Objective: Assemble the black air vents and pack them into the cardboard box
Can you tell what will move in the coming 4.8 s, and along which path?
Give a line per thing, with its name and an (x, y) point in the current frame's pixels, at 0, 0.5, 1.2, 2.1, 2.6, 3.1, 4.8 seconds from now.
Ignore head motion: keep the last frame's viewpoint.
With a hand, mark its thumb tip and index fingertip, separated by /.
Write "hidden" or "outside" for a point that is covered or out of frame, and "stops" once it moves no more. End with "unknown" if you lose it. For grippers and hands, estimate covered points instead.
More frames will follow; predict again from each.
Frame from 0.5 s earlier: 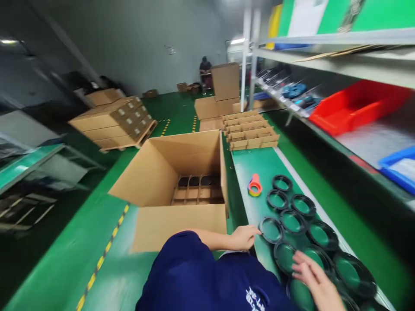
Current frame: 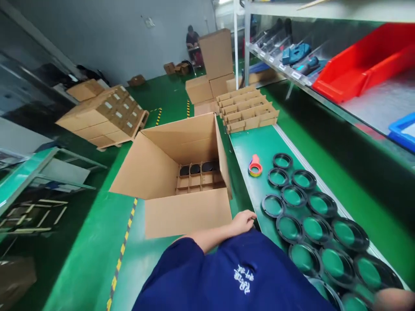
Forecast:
white weight label: hidden outside outside outside (398, 124) (355, 130) (330, 158)
white QR code label: hidden outside outside outside outside outside (413, 203)
white label backing paper: hidden outside outside (407, 143) outside outside outside
left hand: (253, 223)/(260, 220) (322, 170)/(330, 169) outside outside outside outside outside

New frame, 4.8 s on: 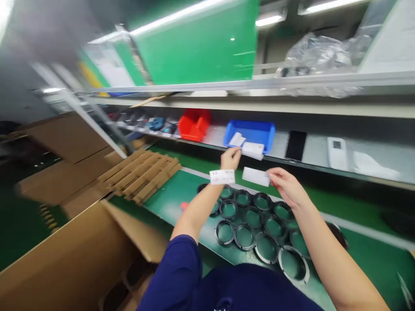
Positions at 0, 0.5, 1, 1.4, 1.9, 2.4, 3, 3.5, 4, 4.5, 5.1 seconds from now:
white weight label: (222, 177) outside hidden hidden hidden hidden outside outside outside outside outside
white QR code label: (255, 176) outside outside hidden hidden outside outside outside outside outside outside
left hand: (242, 152)/(245, 149) outside unknown

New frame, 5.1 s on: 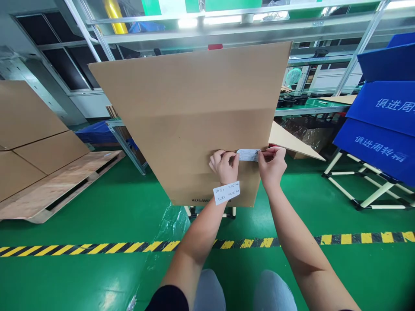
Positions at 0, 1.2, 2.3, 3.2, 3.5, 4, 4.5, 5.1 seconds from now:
white weight label: (226, 193) (213, 196) (226, 190) (224, 197) (236, 190) (252, 167) (250, 163) (250, 162)
white QR code label: (248, 155) (251, 164) (249, 155) (249, 151) stops
left hand: (237, 154)/(234, 156) (234, 159)/(235, 160) (235, 151)/(234, 156) (239, 158)/(240, 158) (236, 164)/(235, 168) (243, 166)/(239, 167) (236, 163)/(236, 164) (236, 162)/(236, 164)
right hand: (260, 151)/(269, 152) (261, 166)/(270, 164) (257, 150)/(265, 150) (235, 190)/(237, 195) (248, 184)/(249, 188) (259, 165)/(261, 168) (258, 159)/(259, 162) (259, 159)/(259, 162)

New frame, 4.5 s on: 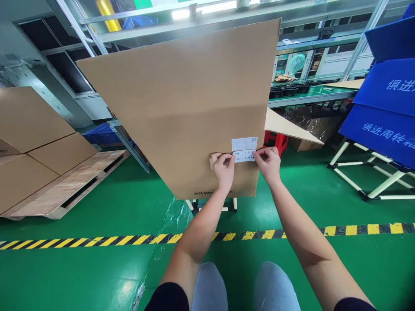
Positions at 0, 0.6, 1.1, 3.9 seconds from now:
white weight label: (244, 155) (244, 154) (244, 154) (228, 154)
left hand: (233, 156)/(232, 158) (232, 156)/(233, 157) (233, 155)/(233, 157) (225, 200)/(231, 185)

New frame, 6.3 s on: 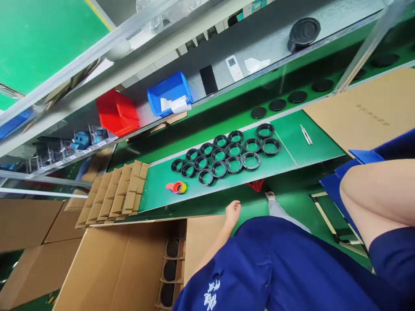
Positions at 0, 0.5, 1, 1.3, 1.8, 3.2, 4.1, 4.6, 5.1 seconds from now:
black louvered vent disc: (259, 112) (259, 112) (259, 112) (248, 113) (231, 127) (241, 136) (265, 125) stops
black louvered vent disc: (278, 105) (278, 105) (278, 105) (278, 105) (278, 105) (278, 105) (267, 110) (240, 122) (235, 133)
left hand: (238, 206)/(240, 204) (251, 168)/(251, 163) (253, 157)/(251, 152) (246, 138)/(242, 135) (219, 130)/(228, 123) (231, 133)/(240, 134) (235, 145)/(237, 146) (229, 129)/(232, 128) (218, 132)/(228, 124)

